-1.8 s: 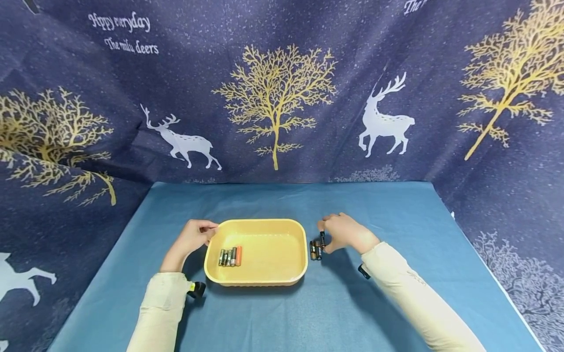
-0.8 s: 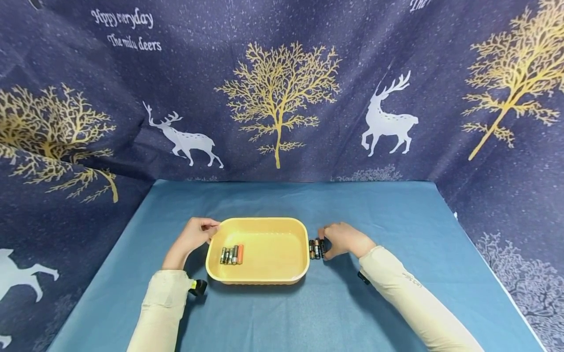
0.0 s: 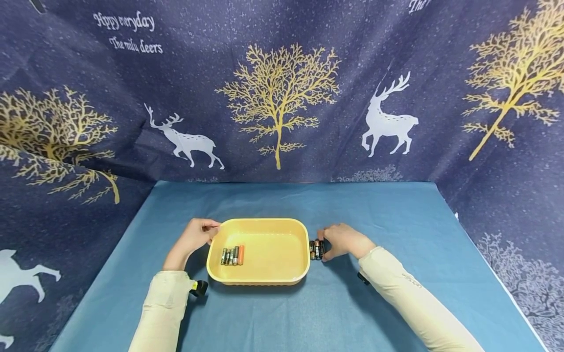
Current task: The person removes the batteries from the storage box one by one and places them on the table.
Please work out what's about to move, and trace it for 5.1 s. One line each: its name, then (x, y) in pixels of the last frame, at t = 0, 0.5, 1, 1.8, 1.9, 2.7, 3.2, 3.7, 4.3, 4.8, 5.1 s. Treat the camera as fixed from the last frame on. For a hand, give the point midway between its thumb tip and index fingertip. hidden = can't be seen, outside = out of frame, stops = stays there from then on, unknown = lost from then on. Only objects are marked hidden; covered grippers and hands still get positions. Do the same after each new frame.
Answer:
orange battery: (241, 255) (241, 255) (241, 255) (241, 255) (241, 255) (241, 253) (242, 253) (250, 250) (262, 243) (272, 236) (279, 233)
right hand: (321, 252) (307, 228) (281, 220) (239, 243) (238, 247) (242, 260) (242, 261) (248, 259) (260, 251) (273, 244) (279, 240)

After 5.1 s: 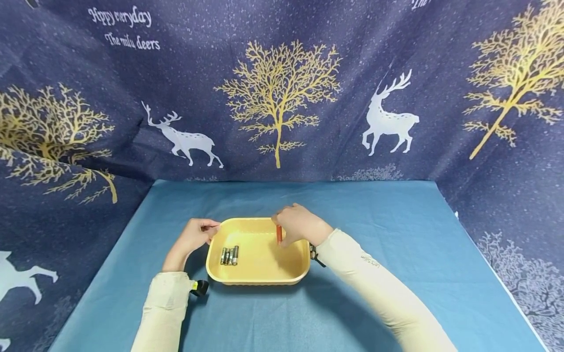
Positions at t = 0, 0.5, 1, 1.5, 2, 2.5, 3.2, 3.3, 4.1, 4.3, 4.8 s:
orange battery: (279, 233) (292, 229) (309, 230) (322, 236) (327, 246) stops
right hand: (279, 240) (292, 236) (310, 238) (326, 247) (330, 254) (328, 254) (312, 227) (308, 226) (254, 227) (246, 235) (241, 253)

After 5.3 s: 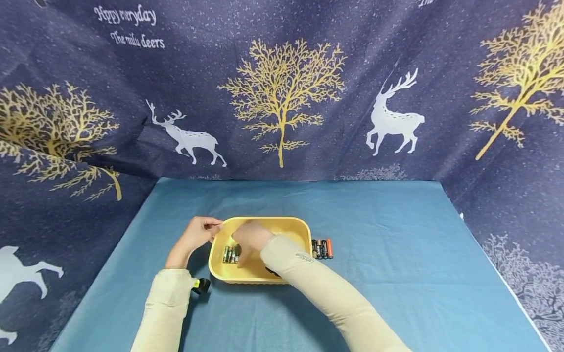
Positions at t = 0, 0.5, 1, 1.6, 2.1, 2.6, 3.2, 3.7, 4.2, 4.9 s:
black and silver battery: (238, 253) (239, 253) (253, 241) (274, 234) (294, 229) (312, 226) (329, 236) (336, 245) stops
right hand: (237, 257) (239, 257) (249, 245) (272, 238) (290, 232) (308, 230) (328, 242) (335, 249) (334, 251) (317, 227)

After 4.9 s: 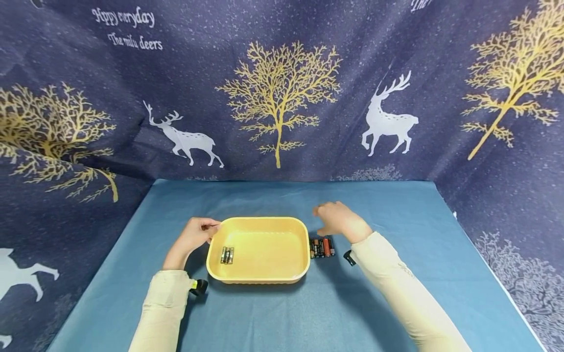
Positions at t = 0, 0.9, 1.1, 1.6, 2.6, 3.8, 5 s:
dark green battery: (231, 255) (231, 255) (231, 255) (231, 255) (230, 254) (246, 244) (278, 227)
right hand: (314, 226) (257, 223) (243, 232) (230, 254) (229, 260) (244, 250) (276, 230)

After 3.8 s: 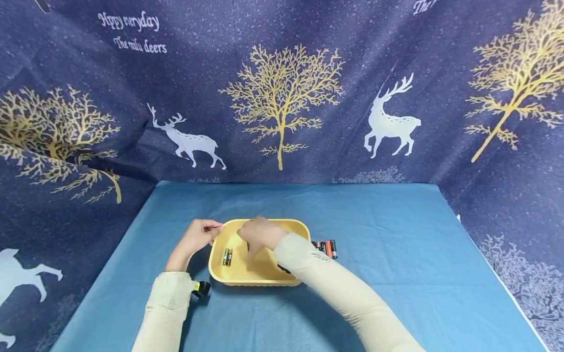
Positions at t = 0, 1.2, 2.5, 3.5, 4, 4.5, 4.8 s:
dark green battery: (248, 245) (280, 229) (333, 236) (340, 247) stops
right hand: (247, 252) (278, 232) (333, 243) (338, 253) (343, 254) (335, 244) (317, 231)

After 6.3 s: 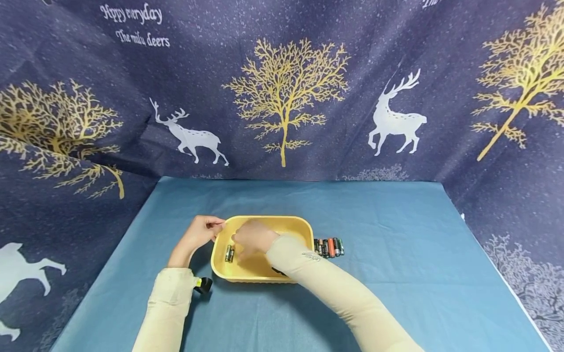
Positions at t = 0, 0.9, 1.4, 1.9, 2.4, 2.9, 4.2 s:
black and gold battery: (232, 253) (232, 253) (238, 251) (249, 244) (268, 234) (295, 228) (346, 244)
right hand: (238, 254) (230, 257) (237, 255) (249, 249) (265, 237) (293, 232) (346, 247)

